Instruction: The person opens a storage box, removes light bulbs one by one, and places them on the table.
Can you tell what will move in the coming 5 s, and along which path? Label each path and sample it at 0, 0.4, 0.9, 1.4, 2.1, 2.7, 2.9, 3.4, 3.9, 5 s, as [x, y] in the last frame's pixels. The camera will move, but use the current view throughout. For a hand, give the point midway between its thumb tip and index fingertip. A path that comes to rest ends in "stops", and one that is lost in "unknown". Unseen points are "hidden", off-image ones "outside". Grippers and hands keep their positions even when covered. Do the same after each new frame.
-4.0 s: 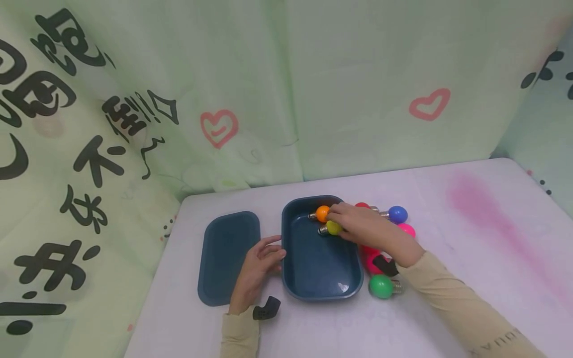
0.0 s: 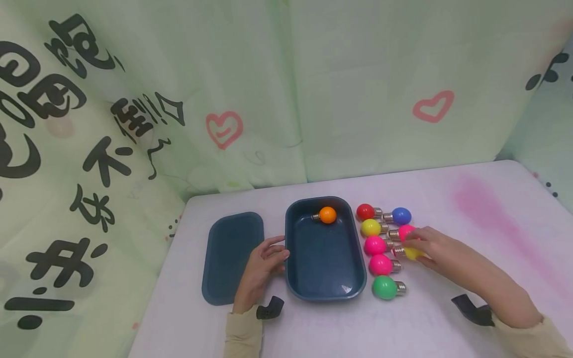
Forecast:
right hand: [413, 257] [413, 260] [411, 254] [389, 242] [358, 227] [341, 221] [336, 221] stops

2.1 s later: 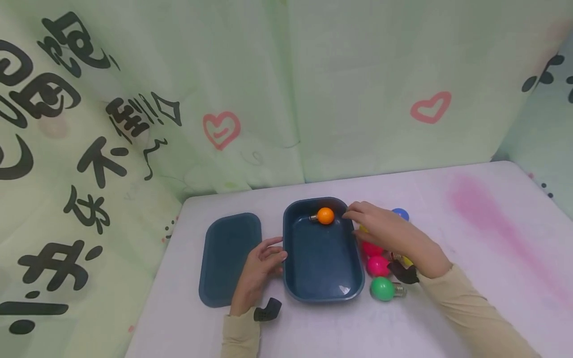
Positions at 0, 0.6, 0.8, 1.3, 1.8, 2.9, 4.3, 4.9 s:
orange light bulb: [324, 216] [324, 216] [324, 217] [324, 217] [321, 218] [322, 220] [381, 243] [405, 263]
right hand: [356, 228] [339, 222] [334, 222] [331, 220] [329, 219] [331, 220] [388, 247] [411, 267]

